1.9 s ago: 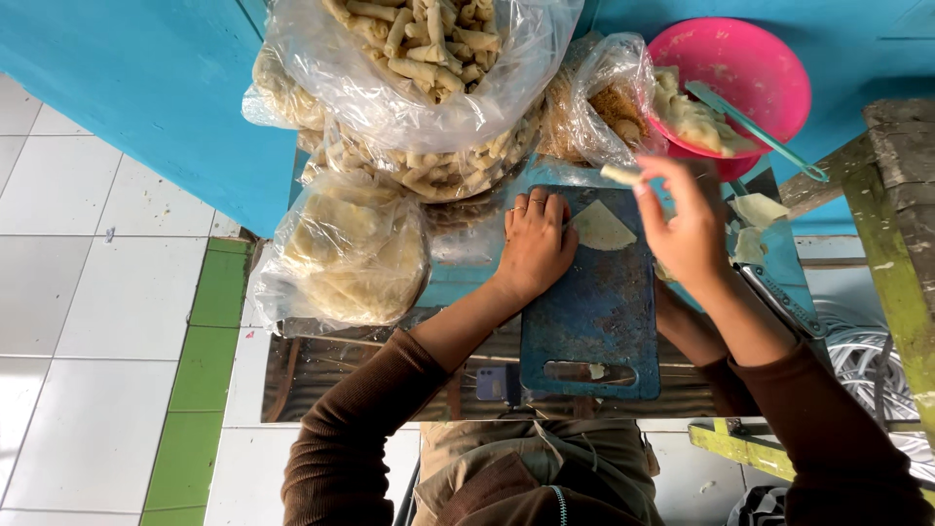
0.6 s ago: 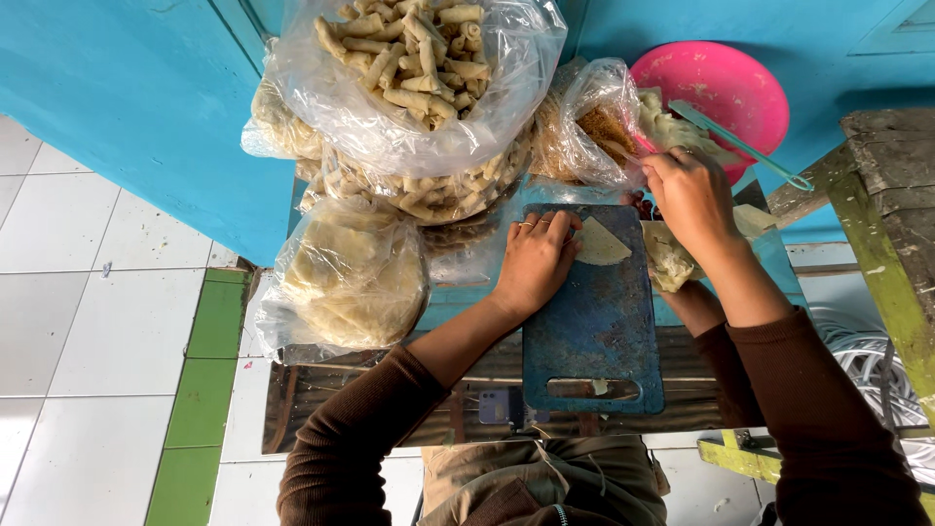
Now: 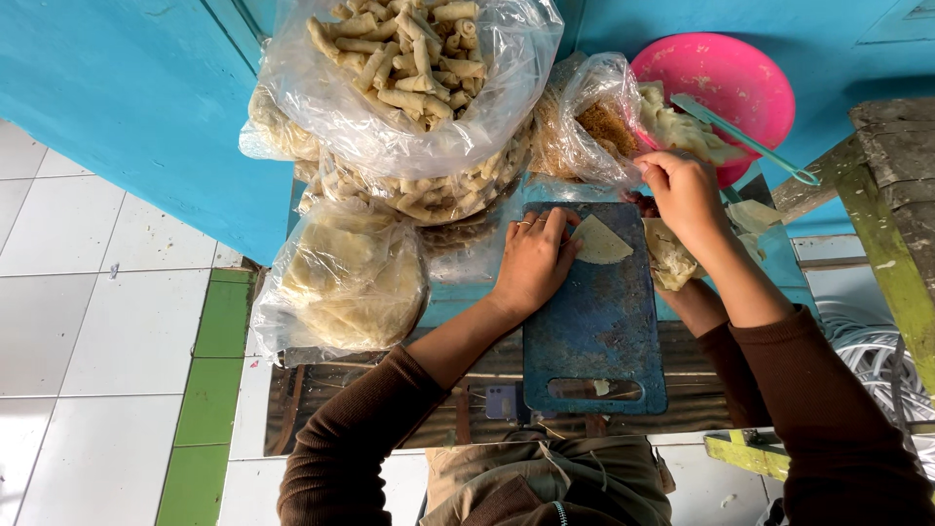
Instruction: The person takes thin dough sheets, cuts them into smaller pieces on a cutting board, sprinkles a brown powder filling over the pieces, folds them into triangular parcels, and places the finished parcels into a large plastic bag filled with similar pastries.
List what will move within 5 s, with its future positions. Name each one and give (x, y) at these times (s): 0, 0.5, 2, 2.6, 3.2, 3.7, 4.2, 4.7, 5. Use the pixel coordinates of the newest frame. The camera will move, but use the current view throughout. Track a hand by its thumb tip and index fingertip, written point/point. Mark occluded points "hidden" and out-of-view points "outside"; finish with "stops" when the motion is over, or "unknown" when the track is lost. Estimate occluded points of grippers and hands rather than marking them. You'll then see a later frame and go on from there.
clear plastic spoon: (625, 158) (639, 141) (613, 249) (617, 251) (652, 178) (632, 151) (650, 164) stops
left hand: (578, 244)/(574, 227) (577, 243)/(572, 222) (599, 260)/(564, 230) (600, 258)/(565, 230) (611, 267)/(569, 220) (594, 246)/(571, 220) (584, 251)/(568, 218) (569, 255)/(572, 249) (573, 237)/(569, 231)
right hand: (645, 162)/(640, 156) (672, 149)/(665, 140) (660, 264)/(644, 245) (657, 256)/(646, 244) (695, 197)/(685, 188) (656, 179)/(654, 166) (612, 253)/(626, 240) (599, 252)/(595, 244) (592, 251)/(591, 242)

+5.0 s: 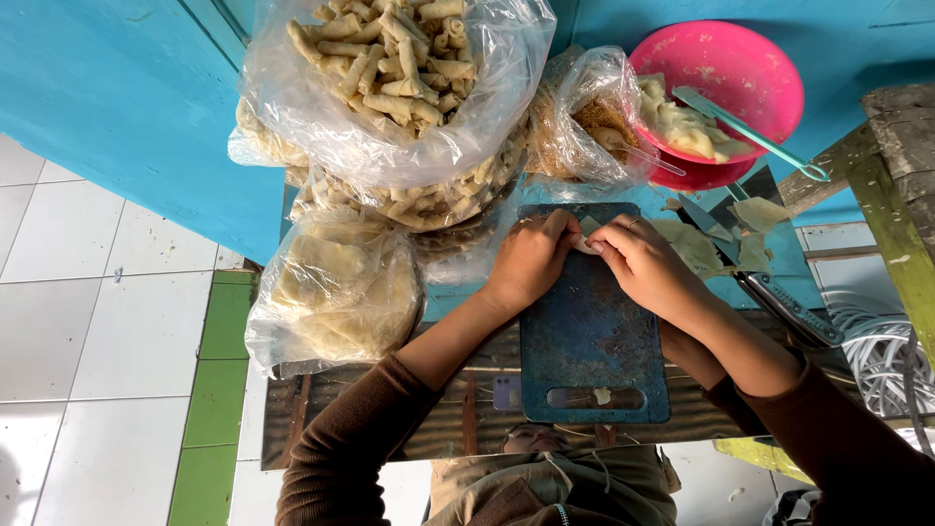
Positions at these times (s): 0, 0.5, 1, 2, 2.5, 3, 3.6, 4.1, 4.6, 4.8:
thin dough wrapper with brown filling: (586, 238) (585, 247) (585, 239) (587, 236) (584, 241) (589, 240) (591, 224) (715, 129) hidden hidden
left hand: (574, 236)/(570, 230) (569, 262)/(575, 247) (572, 236)/(568, 228) (574, 238)/(562, 231) (583, 241)/(569, 236) (580, 248)/(572, 241) (559, 214)/(551, 196) (653, 466)/(699, 404) (667, 453)/(715, 398) (631, 407)/(660, 377)
right hand: (594, 251)/(593, 241) (594, 272)/(596, 250) (591, 248)/(596, 237) (596, 241)/(608, 231) (598, 243)/(604, 235) (602, 246)/(602, 236) (609, 228)/(603, 207) (724, 154)/(755, 141) (526, 19)/(544, 9) (517, 121)/(513, 115)

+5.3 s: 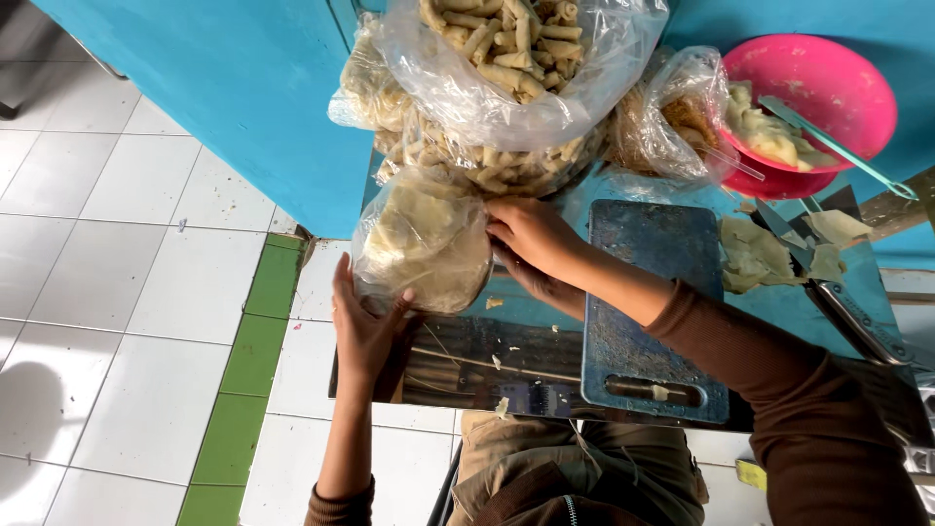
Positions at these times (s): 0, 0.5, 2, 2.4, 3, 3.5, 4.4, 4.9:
plastic bag of dough sheets: (424, 244) (411, 253) (443, 278) (443, 279) (428, 286) (442, 279) (411, 247) (411, 247)
stack of triangular dough sheets: hidden hidden (557, 249) (646, 241) (641, 241) (641, 241) (641, 241) (633, 253)
left hand: (407, 286)/(348, 256) (334, 282)/(347, 270) (356, 288)/(337, 258) (365, 298)/(303, 271) (362, 311)/(383, 296) (409, 302)/(419, 279) (547, 325)/(535, 277) (616, 349)/(621, 308)
right hand: (493, 224)/(492, 217) (502, 200)/(505, 197) (568, 252)/(560, 205) (662, 219)/(672, 168) (486, 237)/(470, 230) (487, 231)/(462, 235) (662, 206)/(656, 188) (616, 243)/(624, 231)

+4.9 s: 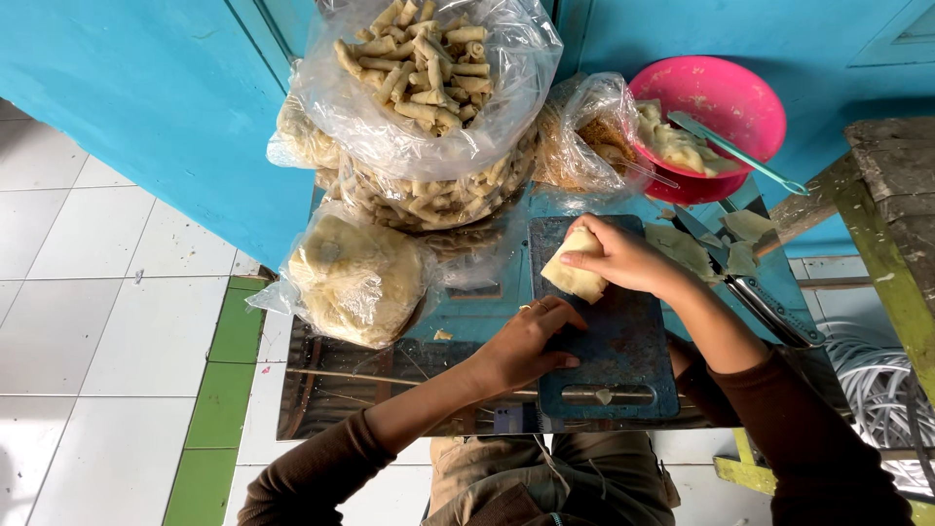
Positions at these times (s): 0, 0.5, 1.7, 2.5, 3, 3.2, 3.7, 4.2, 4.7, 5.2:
stack of triangular dough sheets: (576, 266) (585, 229) (560, 241) (559, 239) (561, 238) (562, 240) (569, 252) (530, 230) stops
torn thin dough sheet: hidden hidden hidden hidden hidden (580, 265) (615, 237) (585, 246) (587, 246) (594, 259)
left hand: (574, 360)/(574, 319) (544, 221)/(572, 223) (514, 230)/(550, 221) (537, 238)/(552, 225) (574, 268)/(555, 222) (576, 271)/(557, 221) (558, 274)/(558, 226) (520, 252)/(506, 214) (525, 250)/(506, 214) (530, 251)/(509, 213)
right hand: (564, 256)/(572, 244) (610, 215)/(614, 203) (587, 259)/(587, 236) (573, 265)/(573, 254) (582, 267)/(582, 259) (595, 256)/(589, 251) (649, 208)/(629, 207) (602, 254)/(593, 232) (586, 266)/(581, 246) (602, 255)/(618, 240)

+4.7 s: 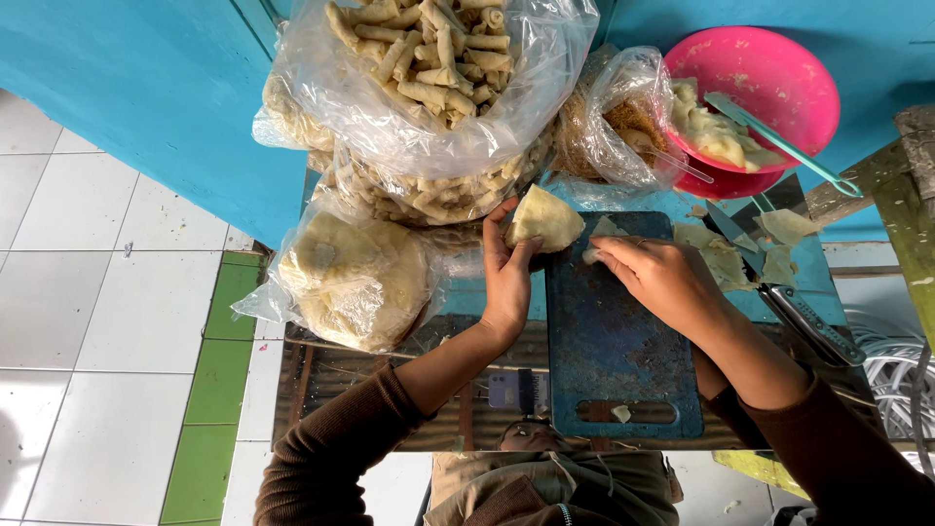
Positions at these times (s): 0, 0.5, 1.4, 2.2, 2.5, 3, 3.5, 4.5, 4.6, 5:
stack of triangular dough sheets: (545, 221) (547, 222) (561, 230) (554, 231) (555, 229) (560, 226) (564, 224) (575, 229) stops
torn thin dough sheet: (603, 240) (609, 251) (669, 240) (733, 303) (733, 303) (733, 303) hidden hidden hidden hidden
left hand: (535, 240)/(515, 200) (541, 242)/(519, 200) (553, 248)/(536, 206) (545, 250)/(530, 206) (547, 249)/(531, 206) (550, 247)/(537, 204) (560, 245)/(542, 206) (563, 261)/(552, 206) (563, 257)/(551, 205) (572, 255)/(552, 205)
right hand: (601, 261)/(596, 239) (618, 248)/(636, 232) (676, 224)/(661, 200) (564, 406)/(537, 375) (506, 419)/(457, 434) (631, 409)/(603, 344) (632, 255)/(629, 247) (587, 265)/(589, 247) (588, 264)/(590, 246) (593, 256)/(593, 242)

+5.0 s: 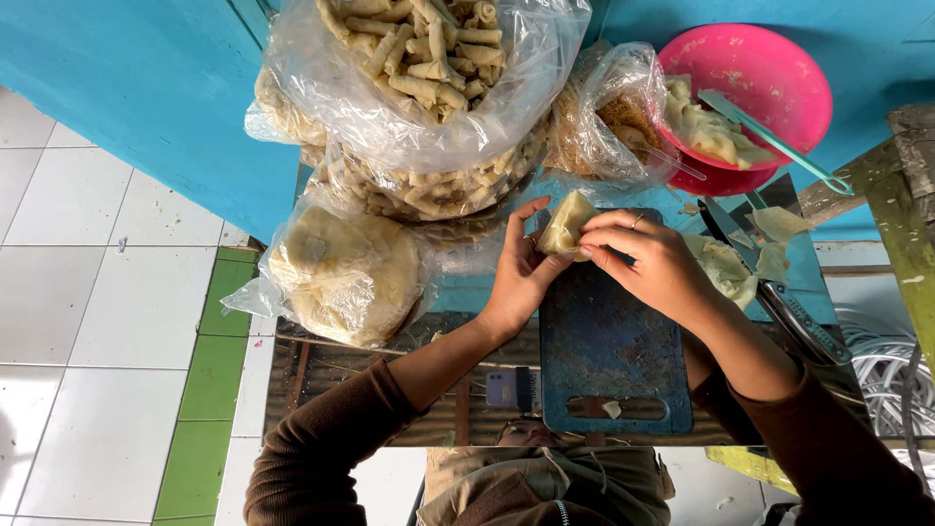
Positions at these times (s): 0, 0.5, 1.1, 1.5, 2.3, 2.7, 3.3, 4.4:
stack of triangular dough sheets: (568, 226) (570, 230) (544, 231) (536, 222) (540, 224) (541, 224) (543, 224) (566, 242)
thin triangular dough sheet: hidden (590, 237) (631, 183) (595, 233) (596, 241) (596, 241) (602, 243) (603, 223)
left hand: (566, 252)/(547, 201) (565, 257)/(546, 201) (526, 256)/(510, 212) (521, 248)/(499, 206) (527, 250)/(506, 206) (527, 250)/(505, 206) (527, 251)/(507, 207) (574, 272)/(546, 210)
right hand: (586, 253)/(587, 239) (601, 235)/(601, 229) (645, 197)/(648, 192) (606, 257)/(597, 246) (616, 238)/(630, 227) (614, 247)/(628, 225) (623, 248)/(638, 224) (606, 251)/(602, 248)

